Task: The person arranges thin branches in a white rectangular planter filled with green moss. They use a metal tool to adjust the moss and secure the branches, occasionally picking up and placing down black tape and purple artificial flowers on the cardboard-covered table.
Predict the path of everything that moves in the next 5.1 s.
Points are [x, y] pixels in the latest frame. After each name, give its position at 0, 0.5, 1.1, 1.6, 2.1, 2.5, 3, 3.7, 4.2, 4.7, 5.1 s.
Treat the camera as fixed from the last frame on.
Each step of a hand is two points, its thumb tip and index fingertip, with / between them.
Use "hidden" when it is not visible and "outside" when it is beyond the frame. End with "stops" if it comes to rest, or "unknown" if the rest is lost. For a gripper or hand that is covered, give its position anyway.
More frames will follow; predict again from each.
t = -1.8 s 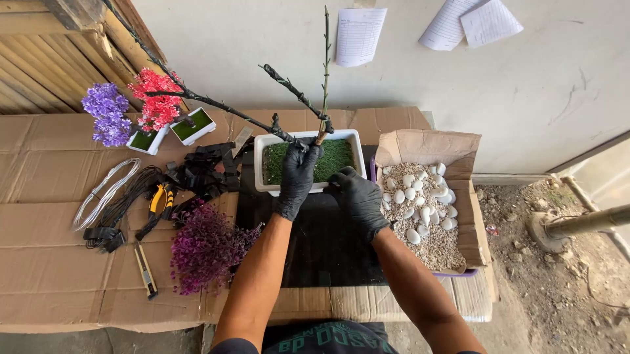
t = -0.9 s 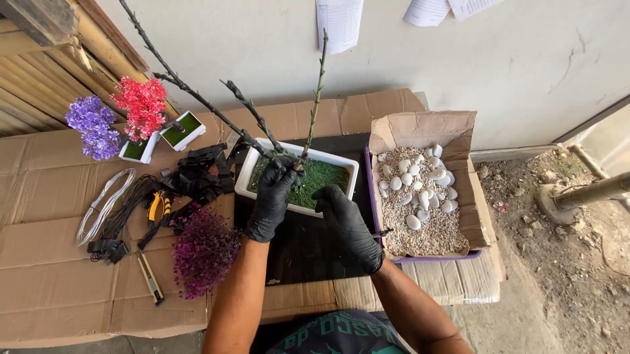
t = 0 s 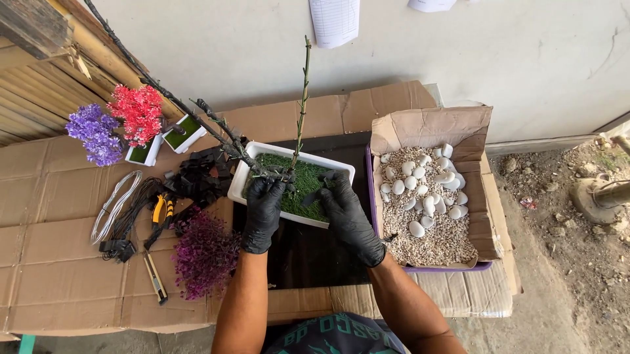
white planter with moss and branches: [292, 183] [294, 185] [286, 186] [284, 185] [284, 187] [284, 188] [281, 189] [281, 186] [276, 186] [283, 186] [278, 189]
twisted black tape strip: [313, 198] [302, 191] [294, 188] [294, 184] [297, 181] [301, 178] [299, 174] [290, 157] [286, 149] [322, 154] [290, 172]
right hand: [323, 191]/[319, 179] [292, 197]/[293, 187] [287, 189]/[292, 183] [281, 184]/[288, 179] [287, 181]/[292, 178] [299, 176]/[304, 175] [300, 176]/[301, 178] [280, 156]/[281, 157] [273, 151]/[272, 146] [313, 128]/[316, 118] [264, 196]/[275, 180]

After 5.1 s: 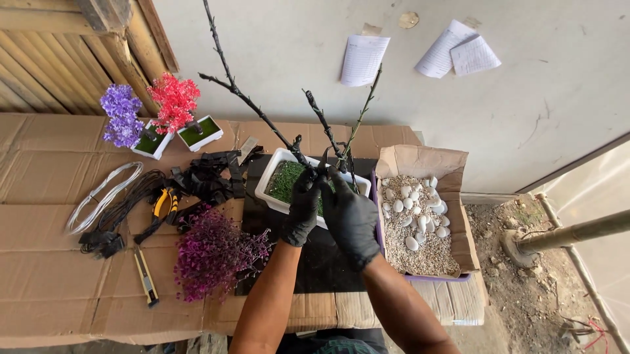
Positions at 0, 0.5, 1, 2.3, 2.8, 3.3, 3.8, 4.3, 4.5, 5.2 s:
twisted black tape strip: [346, 165] [321, 196] [310, 221] [338, 181] [342, 175] [321, 155] [324, 145] [329, 165] [323, 167] [299, 173]
right hand: [320, 184]/[329, 171] [326, 220]/[323, 213] [338, 193]/[341, 189] [337, 183]/[338, 177] [349, 173]/[349, 171] [316, 155]/[317, 150] [320, 139]/[321, 126] [324, 187]/[325, 157] [318, 179]/[326, 175] [343, 181]/[343, 183]

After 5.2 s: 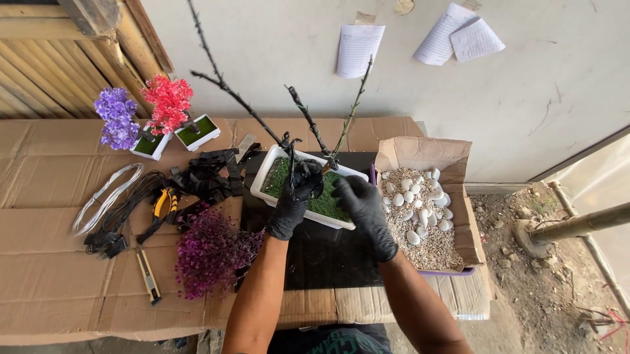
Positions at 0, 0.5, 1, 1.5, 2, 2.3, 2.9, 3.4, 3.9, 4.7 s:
twisted black tape strip: [293, 172] [317, 190] [322, 200] [325, 198] [331, 182] [324, 178] [335, 175] [347, 173] [354, 193] [354, 193]
looped black tape strip: hidden hidden hidden hidden hidden hidden hidden hidden [212, 171] [201, 217]
left hand: [321, 178]/[312, 170] [319, 181]/[310, 168] [317, 176]/[309, 175] [316, 176]/[312, 173] [306, 177]/[304, 179] [313, 175]/[314, 174] [323, 177]/[318, 171] [296, 212]/[283, 194] [210, 170]/[214, 173] [204, 215]/[208, 210]
right hand: [336, 179]/[337, 181] [324, 185]/[326, 180] [339, 181]/[338, 177] [337, 169]/[335, 163] [328, 178]/[337, 163] [331, 174]/[333, 172] [327, 172]/[332, 171] [344, 168]/[348, 161] [420, 211]/[422, 201] [213, 203]/[200, 220]

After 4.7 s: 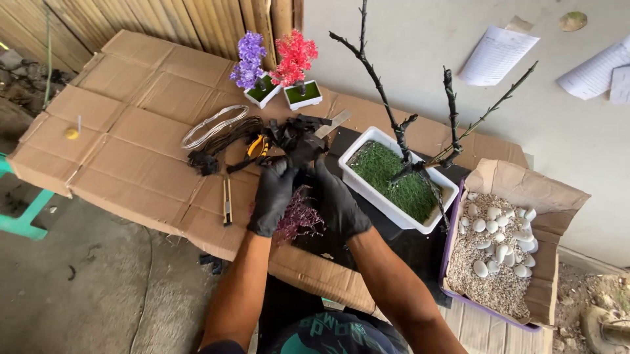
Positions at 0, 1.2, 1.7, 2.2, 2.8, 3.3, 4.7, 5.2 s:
yellow utility knife: [227, 200] [227, 200] [226, 188] [242, 206] [337, 218] [336, 236] [324, 258] [348, 263]
looped black tape strip: [299, 164] [272, 261] [193, 306] [158, 311] [272, 252] [285, 280] [298, 284] [311, 215]
left hand: [301, 164]/[305, 161] [206, 254]/[221, 254] [163, 303]/[183, 302] [150, 259]/[170, 268] [277, 185]/[282, 199] [287, 200]/[286, 226] [327, 204]/[332, 190] [284, 189]/[302, 189]
right hand: [317, 155]/[297, 167] [331, 250]/[323, 257] [203, 216]/[225, 198] [249, 222]/[243, 224] [346, 247]/[341, 232] [346, 249]/[341, 248] [342, 278]/[337, 261] [363, 282]/[361, 263]

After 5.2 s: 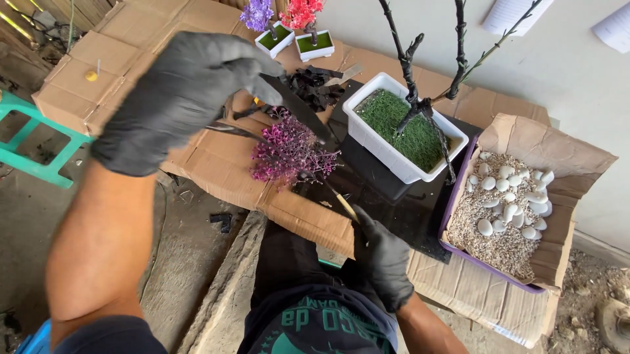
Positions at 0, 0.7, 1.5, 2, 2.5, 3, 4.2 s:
yellow utility knife: [345, 206] [350, 156] [350, 156] [351, 147] [340, 144] [337, 131] [337, 131]
looped black tape strip: [290, 103] [292, 155] [277, 122] [253, 120] [303, 43] [268, 44] [233, 114]
left hand: [261, 66]/[283, 75] [282, 121]/[300, 114] [275, 95]/[280, 96] [312, 75]/[306, 77] outside/[281, 13] [272, 2]/[266, 9] [277, 36]/[281, 37]
right hand: [356, 219]/[356, 200] [331, 162]/[298, 190] [356, 177]/[365, 161] [357, 159]/[362, 161] [346, 168]/[341, 161] [309, 133]/[312, 127] [362, 163]/[382, 143]

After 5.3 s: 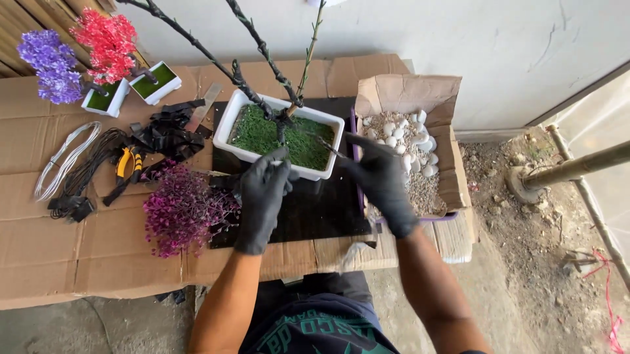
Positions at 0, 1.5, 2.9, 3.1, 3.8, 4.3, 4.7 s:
looped black tape strip: [354, 251] [343, 186] hidden [524, 171] [309, 129] [305, 130] [296, 135]
left hand: [287, 160]/[286, 149] [281, 124]/[271, 111] [287, 123]/[282, 112] stops
right hand: [338, 162]/[345, 134] [290, 106]/[297, 106] unknown

